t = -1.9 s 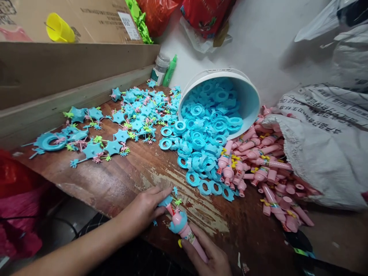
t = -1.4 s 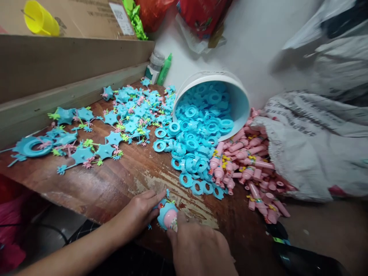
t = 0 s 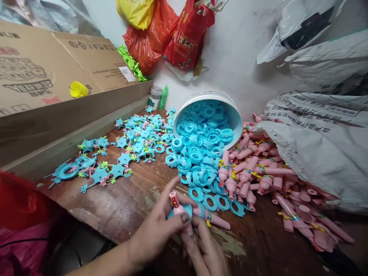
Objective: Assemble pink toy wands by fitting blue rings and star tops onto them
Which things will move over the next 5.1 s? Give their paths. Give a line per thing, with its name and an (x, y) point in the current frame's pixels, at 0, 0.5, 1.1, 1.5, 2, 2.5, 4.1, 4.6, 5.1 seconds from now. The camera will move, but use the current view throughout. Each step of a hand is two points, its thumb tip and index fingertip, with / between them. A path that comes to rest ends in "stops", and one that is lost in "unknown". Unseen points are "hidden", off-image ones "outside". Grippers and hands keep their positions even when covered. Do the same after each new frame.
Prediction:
pink wand handle: (187, 225) (172, 242) (188, 248) (193, 253) (191, 249) (182, 225) (201, 233) stops
pink wand handle: hidden hidden hidden hidden hidden hidden (215, 220) (206, 239) (195, 261)
blue ring: (181, 215) (162, 219) (176, 230) (178, 236) (175, 228) (167, 209) (206, 228) stops
blue ring: hidden hidden hidden hidden hidden hidden (172, 185) (164, 220) (178, 255)
blue star top: (117, 170) (117, 169) (163, 208) (163, 211) (163, 214) (164, 215) (177, 201) stops
left hand: (185, 210)/(180, 180) (123, 170)/(120, 164) (163, 210)/(170, 198) (162, 214)/(171, 203) (166, 220)/(172, 206) (165, 217)/(173, 205) (170, 178)/(174, 172) (167, 198)/(172, 187) (183, 185)/(193, 184)
right hand: (183, 230)/(179, 212) (169, 220)/(162, 240) (186, 239)/(178, 231) (185, 250)/(181, 232) (184, 245)/(179, 227) (184, 224)/(187, 233) (217, 224)/(210, 208) unknown

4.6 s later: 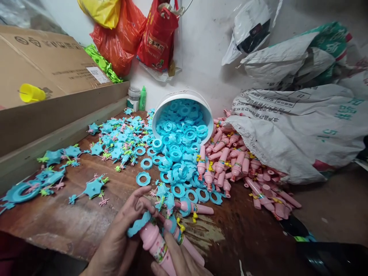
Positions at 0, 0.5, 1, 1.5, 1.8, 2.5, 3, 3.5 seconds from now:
pink wand handle: (185, 233) (176, 257) (175, 250) (174, 241) (181, 254) (176, 255) (172, 256) (166, 242)
blue ring: (139, 224) (159, 255) (164, 251) (161, 239) (166, 240) (160, 241) (157, 242) (154, 232)
blue star top: hidden hidden hidden (142, 228) (132, 236) (136, 234) (140, 221) (140, 222)
left hand: (141, 200)/(148, 188) (157, 184)/(168, 181) (151, 196)/(159, 193) (135, 200)/(143, 202) (128, 234)/(139, 212) (142, 232)/(151, 213) (137, 228)/(148, 210) (139, 228)/(151, 207)

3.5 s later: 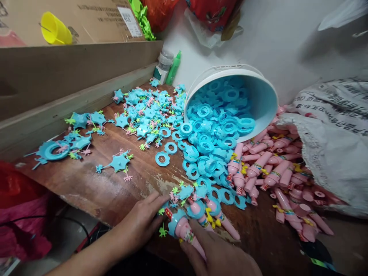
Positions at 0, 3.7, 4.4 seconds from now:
pink wand handle: hidden (210, 256) (199, 243)
blue ring: hidden (198, 240) (189, 230)
blue star top: (120, 162) (174, 206) (174, 207)
left hand: (162, 213)/(176, 198) (172, 211)/(185, 198) (169, 214)/(184, 195)
right hand: (187, 237)/(182, 222) (202, 251)/(194, 236) (199, 246)/(189, 237)

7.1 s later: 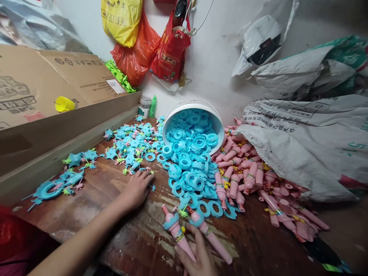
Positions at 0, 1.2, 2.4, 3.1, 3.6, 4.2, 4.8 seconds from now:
pink wand handle: hidden (183, 250) (187, 236) stops
pink wand handle: hidden hidden hidden (195, 208) (165, 250) (167, 247) (164, 262)
blue ring: hidden (168, 235) (174, 221) stops
blue ring: hidden hidden hidden (152, 189) (159, 228) (156, 227) (153, 239)
blue star top: (146, 176) (153, 217) (162, 205) stops
left hand: (148, 186)/(157, 175) (154, 226)/(162, 207) (158, 189)/(162, 177) (154, 181)/(152, 190) (165, 206)/(157, 179) (134, 173)/(139, 170) (123, 168)/(124, 160)

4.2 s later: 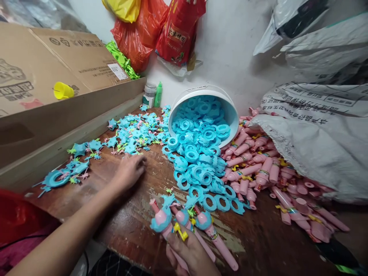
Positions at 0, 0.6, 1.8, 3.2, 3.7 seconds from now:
pink wand handle: (172, 242) (169, 254) (188, 253) (187, 260) (185, 249)
blue ring: (161, 221) (158, 231) (176, 236) (175, 246) (174, 240)
blue star top: hidden (126, 156) (161, 225) (157, 223) (156, 223)
blue star top: hidden (134, 164) (152, 167) stops
left hand: (139, 165)/(144, 162) (128, 159)/(128, 151) (156, 227)/(166, 212) (156, 228)/(171, 211) (157, 227)/(172, 209)
right hand: (166, 228)/(162, 240) (162, 242)/(162, 256) (180, 249)/(180, 254) (179, 265)/(176, 250) (178, 251)/(172, 238)

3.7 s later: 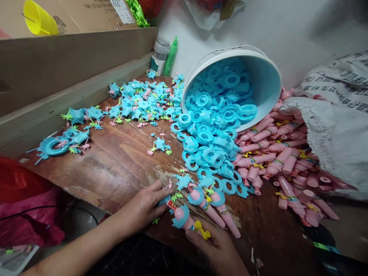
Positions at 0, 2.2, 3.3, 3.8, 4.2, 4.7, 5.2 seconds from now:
pink wand handle: hidden hidden hidden (193, 228) (198, 228) stops
blue ring: hidden (191, 119) (188, 194) (192, 207) (191, 208) (190, 210) (187, 210)
blue star top: (160, 144) (160, 144) (160, 144) (160, 144) (164, 155) (172, 193) (172, 190)
left hand: (165, 204)/(181, 190) (193, 126)/(194, 112) (198, 178)/(187, 161) (200, 186)/(199, 172) (165, 160)/(173, 154) (174, 202)/(185, 185) (170, 197)/(183, 184)
right hand: (186, 228)/(178, 214) outside/(365, 252) unknown

